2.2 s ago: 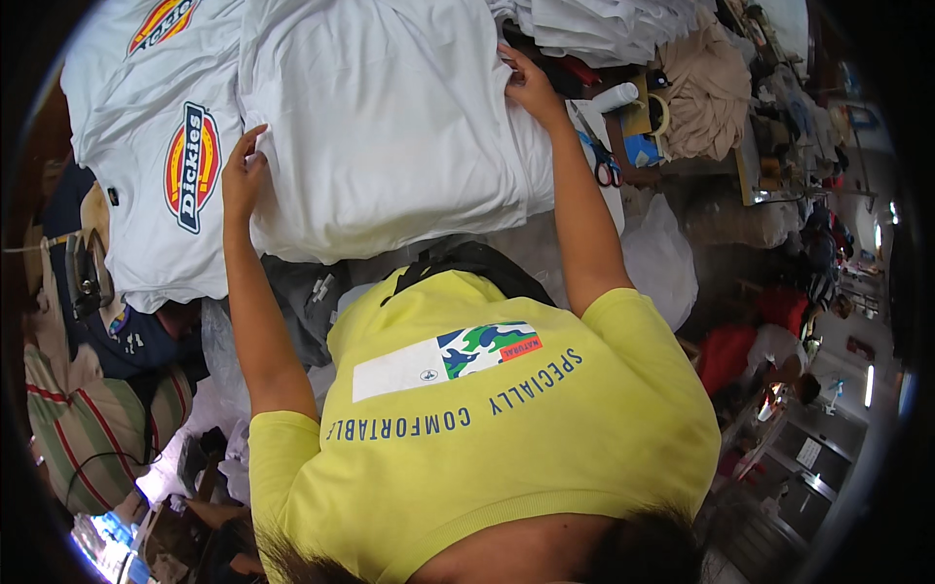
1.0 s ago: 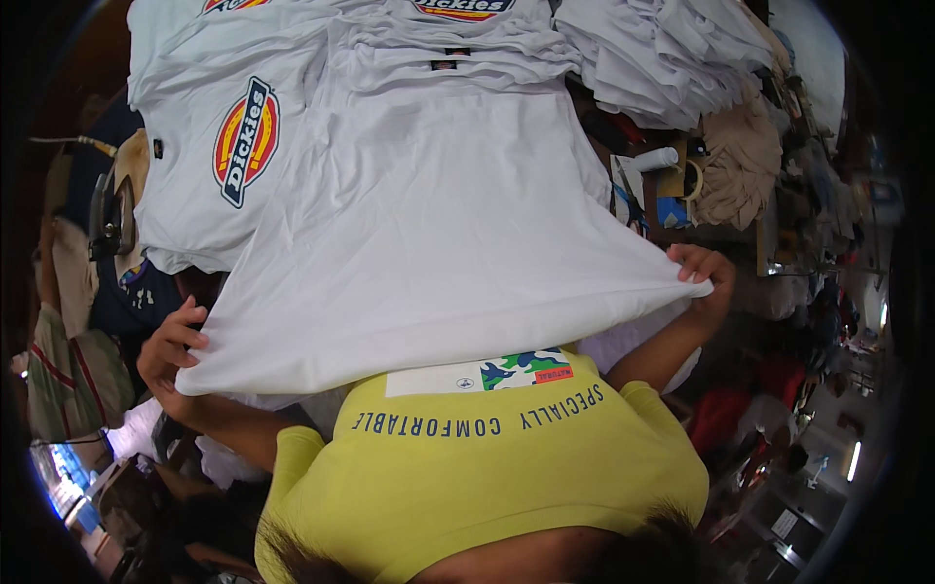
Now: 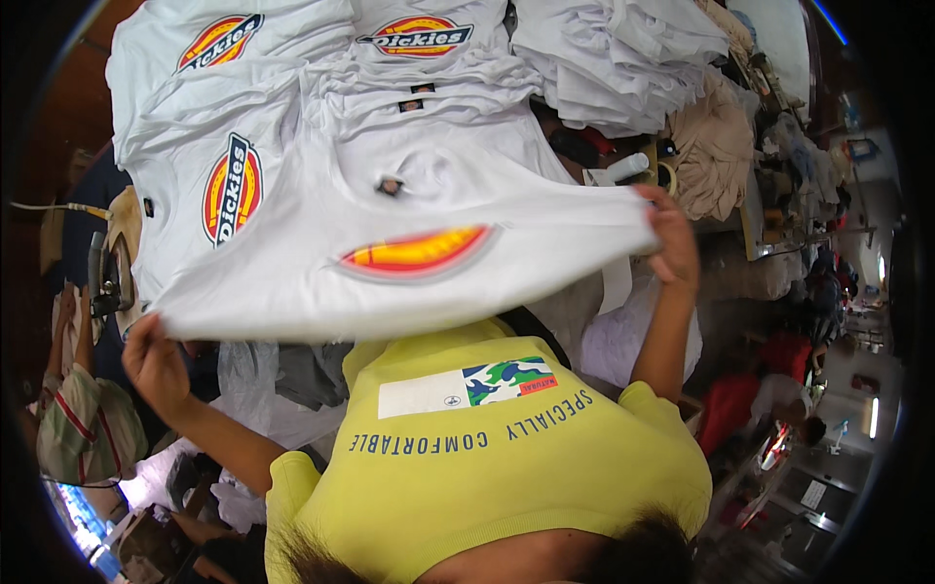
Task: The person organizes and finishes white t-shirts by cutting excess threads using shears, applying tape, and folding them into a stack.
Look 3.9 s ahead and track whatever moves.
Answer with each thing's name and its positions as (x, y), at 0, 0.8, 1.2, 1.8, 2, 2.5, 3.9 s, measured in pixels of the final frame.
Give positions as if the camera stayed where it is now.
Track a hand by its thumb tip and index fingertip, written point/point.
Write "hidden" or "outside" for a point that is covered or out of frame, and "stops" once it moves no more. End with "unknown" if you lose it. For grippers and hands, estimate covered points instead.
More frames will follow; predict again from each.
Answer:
white Dickies sleeveless shirt: (409, 251) outside (429, 13) (430, 37) (430, 37) (430, 37) hidden
white Dickies sleeveless shirt: hidden (430, 201) (430, 201) (432, 201) (435, 202) (427, 292) (378, 185)
right hand: (656, 215)/(644, 178) outside (554, 18)/(547, 10) (548, 192)/(564, 184) (559, 209)/(573, 200) (710, 224)/(709, 208) (574, 226)/(577, 220)

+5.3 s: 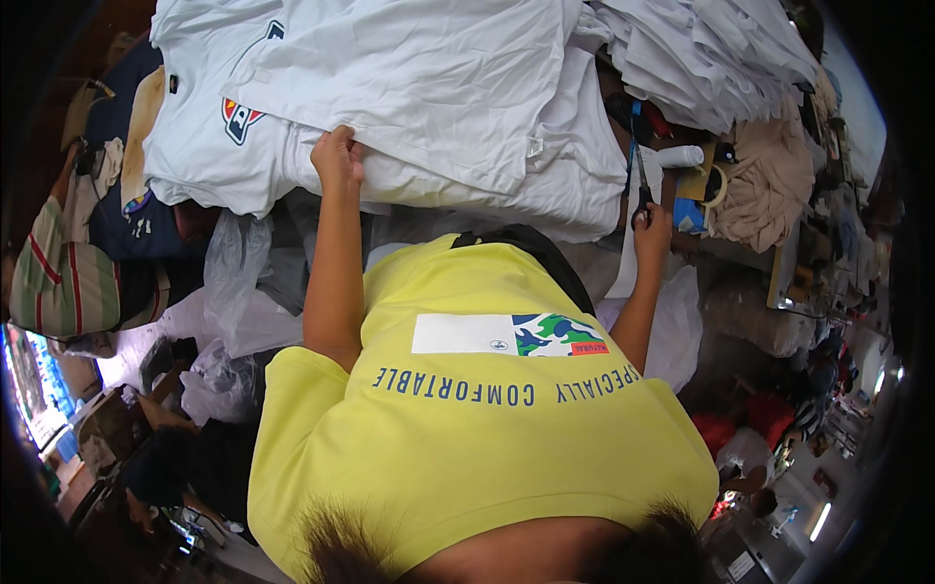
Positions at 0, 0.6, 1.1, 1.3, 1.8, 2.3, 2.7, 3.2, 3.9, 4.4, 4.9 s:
white Dickies sleeveless shirt: (416, 80) (413, 83) (411, 62) (406, 55) (410, 47) (400, 45) (398, 43) (401, 43) (399, 39) stops
black-handled shears: (643, 193) (645, 195) (667, 207) (589, 183) (457, 155) (433, 131) (447, 139) (454, 141) (444, 129) (436, 122) (435, 121)
left hand: (350, 124)/(343, 121) (350, 124)/(351, 123) (342, 97)/(359, 94) (353, 97)/(364, 95) (405, 125)/(396, 107) (409, 130)/(403, 108) (414, 128)/(405, 102) (426, 134)/(412, 102) (420, 127)/(404, 94) (413, 122)/(395, 89) (412, 119)/(398, 88)
right hand: (640, 218)/(650, 205) (646, 219)/(659, 206) (660, 230)/(670, 194) (584, 196)/(599, 149) (473, 205)/(487, 158) (453, 183)/(467, 129) (465, 194)/(479, 143) (473, 198)/(481, 149) (465, 184)/(476, 130) (458, 174)/(473, 121) (458, 176)/(475, 123)

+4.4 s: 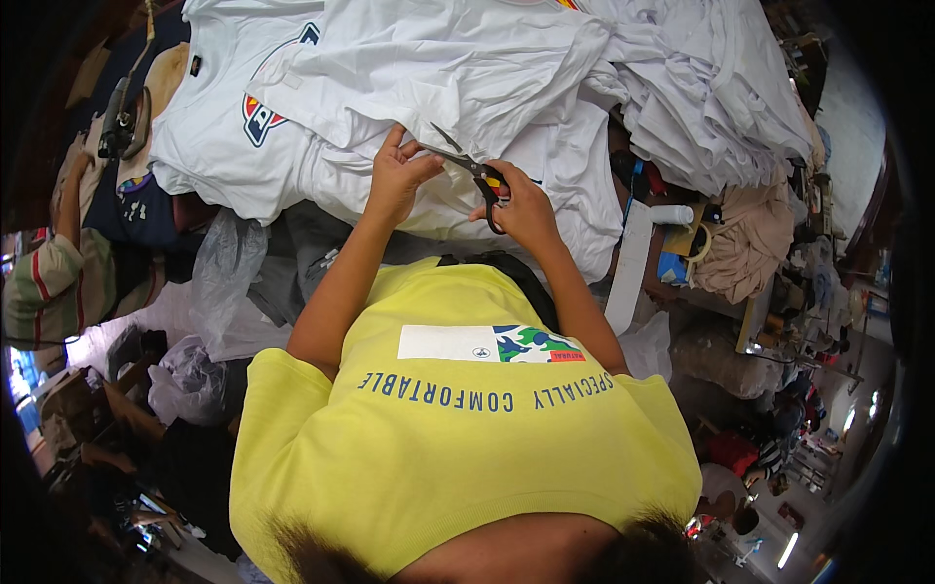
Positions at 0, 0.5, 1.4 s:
left hand: (438, 158)/(423, 121) (436, 154)/(426, 120) (425, 139)/(417, 120)

